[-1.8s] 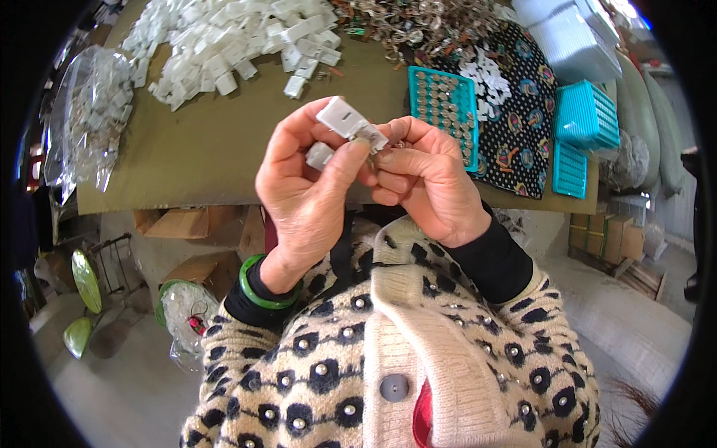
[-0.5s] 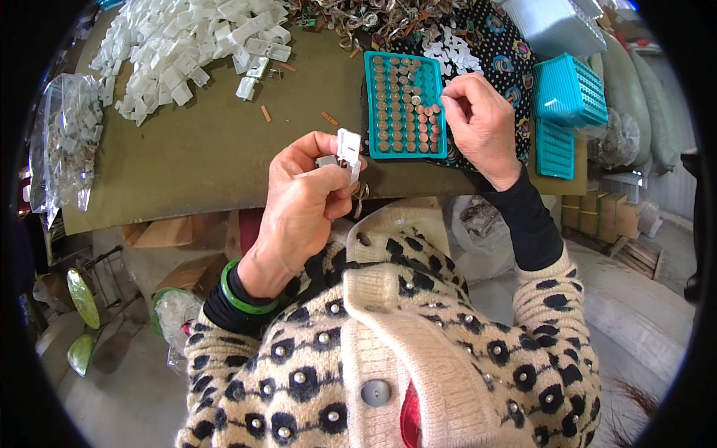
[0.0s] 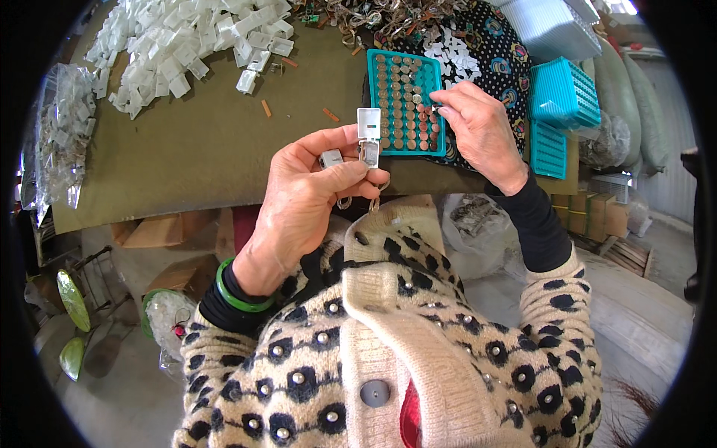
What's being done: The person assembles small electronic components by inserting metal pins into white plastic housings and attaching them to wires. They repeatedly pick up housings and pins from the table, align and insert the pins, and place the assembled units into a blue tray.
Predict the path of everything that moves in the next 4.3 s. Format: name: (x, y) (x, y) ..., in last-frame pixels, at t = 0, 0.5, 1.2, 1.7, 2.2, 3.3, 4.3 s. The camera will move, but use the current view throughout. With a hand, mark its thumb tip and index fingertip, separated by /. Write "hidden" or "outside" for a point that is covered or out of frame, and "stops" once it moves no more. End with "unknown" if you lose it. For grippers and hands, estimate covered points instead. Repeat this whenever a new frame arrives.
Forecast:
white hinged plastic housing: (369, 138) (356, 127) (365, 130) (373, 127) (361, 130) (357, 128) (374, 132)
white hinged plastic housing: (330, 159) (317, 155) (325, 158) (332, 155) (330, 150) (312, 157) (325, 157)
coiled LED wire with green circuit board: (374, 200) (365, 194) (369, 195) (375, 190) (378, 187) (356, 199) (370, 193)
small stack of silver button cells: hidden (433, 108) (366, 141) (371, 141) hidden (359, 139) hidden
silver button cell: hidden hidden hidden hidden (424, 111) (364, 137) (372, 145)
left hand: (363, 160)/(365, 132) (353, 153)/(352, 125) (367, 159)/(363, 129) (375, 152)/(369, 129) (359, 140)/(361, 133) (339, 149)/(348, 127) (356, 152)/(359, 129)
right hand: (445, 108)/(436, 97) (441, 107)/(440, 99) (379, 147)/(383, 133) (388, 148)/(384, 139) (432, 115)/(432, 103) (376, 138)/(375, 127) (384, 149)/(388, 141)

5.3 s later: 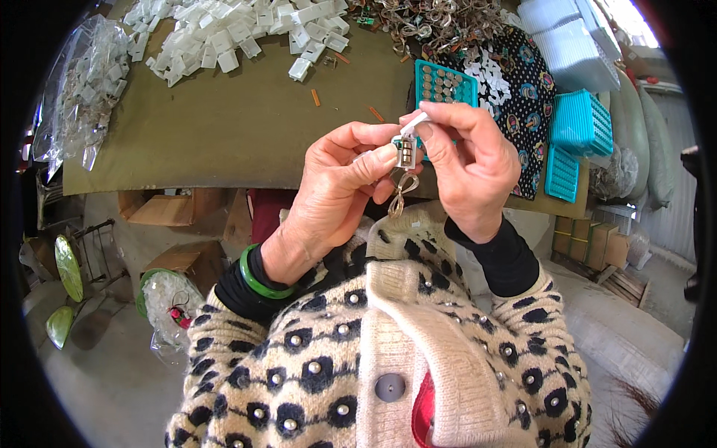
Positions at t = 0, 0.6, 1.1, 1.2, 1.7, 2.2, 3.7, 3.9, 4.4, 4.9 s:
white hinged plastic housing: (409, 140) (402, 158) (388, 137) (396, 140) (397, 143) (392, 145) (397, 156) (391, 129) (365, 130) (362, 135)
white hinged plastic housing: hidden hidden (357, 140) (366, 141) (364, 145) (353, 146) (353, 155) (356, 155) hidden hidden
coiled LED wire with green circuit board: (402, 192) (386, 193) (399, 161) (401, 167) (392, 174) hidden hidden hidden hidden hidden
small white plastic tab: hidden hidden hidden (482, 115) (482, 119) (409, 140) hidden hidden hidden hidden
left hand: (389, 149)/(395, 131) (390, 155)/(394, 146) (383, 147)/(371, 127) (387, 147)/(377, 128) (391, 144)/(395, 120) (373, 137)/(388, 119) (387, 142)/(395, 133) (369, 118)/(388, 105) (363, 119)/(370, 111) (375, 123)/(382, 119)
right hand: (421, 125)/(424, 109) (387, 157)/(398, 131) (483, 126)/(485, 117) (487, 120)/(490, 114) (486, 119)/(487, 122) (422, 139)/(427, 136) (411, 156)/(413, 146) (430, 114)/(429, 114) (375, 19)/(381, 14) (393, 14)/(394, 13)

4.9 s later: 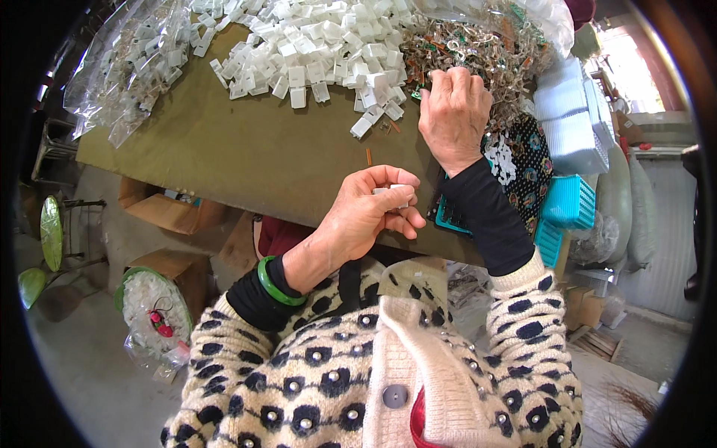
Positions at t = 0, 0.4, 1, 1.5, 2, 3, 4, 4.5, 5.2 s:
white hinged plastic housing: hidden hidden (386, 195) (383, 186) (387, 196) hidden hidden hidden (374, 184)
coiled LED wire with green circuit board: hidden (470, 91) (471, 133) (451, 149) (429, 166) (414, 183) (411, 187) (411, 181) (405, 179)
coiled LED wire with green circuit board: hidden hidden hidden hidden (419, 147) (404, 162) stops
left hand: (410, 186)/(414, 183) (414, 193)/(417, 190) (404, 165)/(411, 162) (400, 157)/(405, 153) (405, 165)/(411, 160) (410, 187)/(412, 181) (404, 185)/(412, 177) (405, 193)/(409, 181) (396, 180)/(397, 165)
right hand: (435, 92)/(437, 92) (467, 80)/(465, 82) (471, 135)/(470, 125) (454, 113)/(456, 114) (438, 199)/(428, 192) (430, 177)/(426, 167) (427, 175)/(423, 176) (435, 167)/(431, 168) (416, 186)/(420, 167)

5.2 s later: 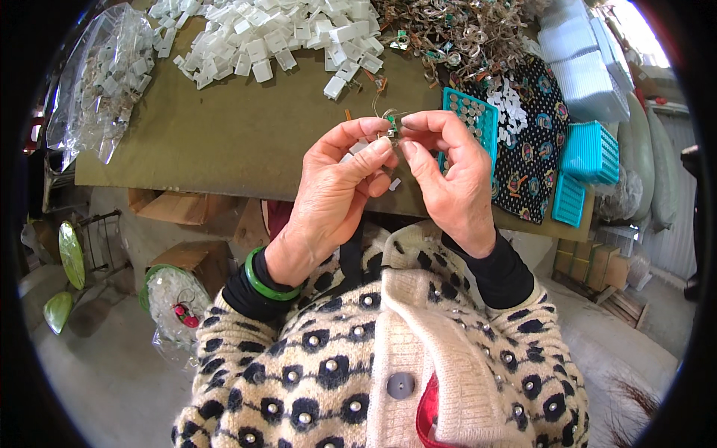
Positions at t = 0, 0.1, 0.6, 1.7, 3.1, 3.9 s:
white hinged plastic housing: (357, 149) (356, 148) hidden (365, 203) (384, 122) (385, 124)
coiled LED wire with green circuit board: (393, 139) (392, 142) (407, 151) (405, 178) (431, 192) (409, 146)
left hand: (381, 142)/(382, 124) (380, 142)/(381, 124) (387, 153)/(392, 148) (391, 166)/(383, 177) (375, 150)/(377, 115) (390, 144)/(382, 130)
right hand: (408, 145)/(409, 123) (404, 150)/(403, 129) (414, 147)/(418, 133) (415, 178)/(418, 169) (418, 148)/(416, 144) (416, 155)/(424, 149)

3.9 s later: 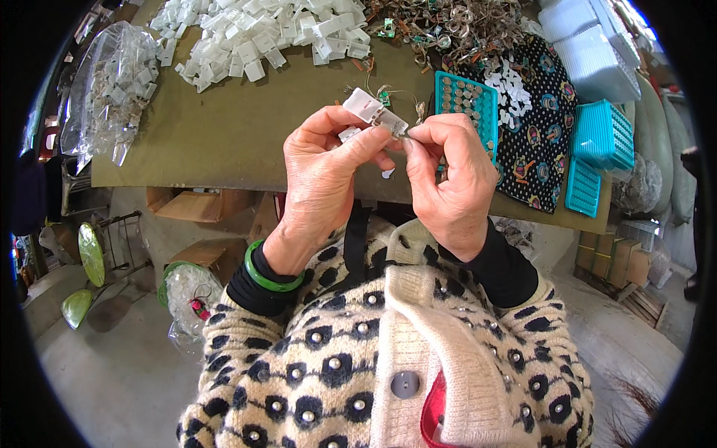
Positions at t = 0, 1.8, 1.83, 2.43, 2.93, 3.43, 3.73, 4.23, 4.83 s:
white hinged plastic housing: (348, 134) (370, 196) (371, 196) (378, 197) (375, 154) (389, 154) (399, 158) (401, 192) (408, 192)
white hinged plastic housing: (375, 113) (401, 153) (401, 154) (405, 155) (413, 129) (429, 132) (441, 138) (436, 142) (459, 134)
coiled LED wire with green circuit board: (402, 133) (409, 221) (409, 221) (420, 222) (433, 197) (441, 203) (445, 206) (453, 213) (464, 196)
small stack of silver button cells: hidden hidden hidden hidden (473, 99) (425, 144) (441, 146) (450, 147) (460, 148)
left hand: (381, 133)/(374, 119) (397, 168)/(397, 156) (397, 169)/(397, 157) (405, 173)/(409, 151) (406, 155)/(412, 124) (426, 160)/(424, 132) (437, 163)/(435, 135) (437, 153)/(429, 144) (443, 147)/(450, 127)
right hand: (411, 143)/(417, 136) (481, 100)/(484, 95) (481, 100)/(483, 96) (480, 88)/(480, 84) (478, 96)/(481, 97) (445, 150)/(440, 141) (456, 149)/(461, 140) (495, 135)/(495, 126) (489, 147)/(494, 142)

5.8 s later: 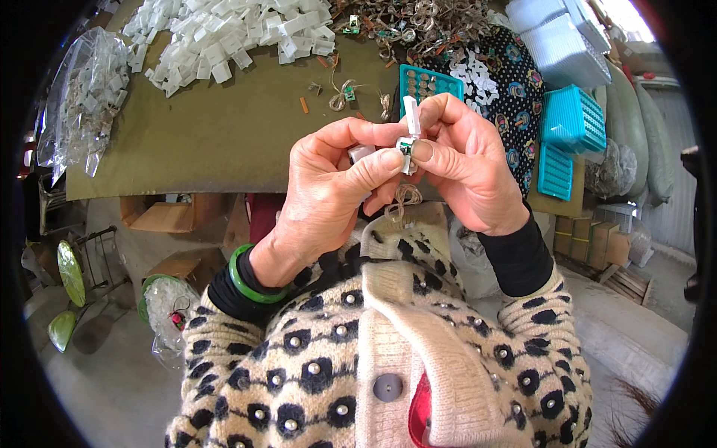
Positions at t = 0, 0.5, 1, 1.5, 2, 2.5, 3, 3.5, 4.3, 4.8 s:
white hinged plastic housing: (361, 155) (347, 186) (351, 184) (359, 194) (270, 168) (277, 175) (318, 187) (337, 190) (350, 195) (338, 193)
white hinged plastic housing: (409, 136) (395, 126) (390, 135) (385, 146) (291, 114) (300, 121) (350, 151) (371, 148) (380, 160) (368, 157)
coiled LED wire with green circuit board: (403, 200) (385, 198) (397, 190) (375, 223) (315, 147) (321, 162) (368, 159) (385, 169) hidden hidden
silver button cell: (406, 135) (389, 135) (390, 136) hidden hidden hidden hidden hidden hidden hidden
small white plastic tab: hidden hidden hidden hidden (350, 166) (370, 177) (369, 143) (382, 144) hidden hidden
left hand: (395, 156)/(399, 133) (370, 136)/(380, 120) (370, 140)/(373, 122) (366, 142)/(364, 151) (268, 113)/(274, 101) (272, 127)/(283, 105) (331, 145)/(343, 129) (348, 136)/(366, 126) (369, 145)/(374, 140) (357, 147)/(364, 138)
right hand: (415, 148)/(421, 123) (412, 115)/(404, 89) (399, 123)/(396, 110) (366, 152)/(376, 123) (384, 164)/(377, 138) (368, 191)/(368, 179) (385, 143)/(385, 137) (389, 144)/(400, 139) (397, 159)/(400, 157) (385, 154)/(388, 149)

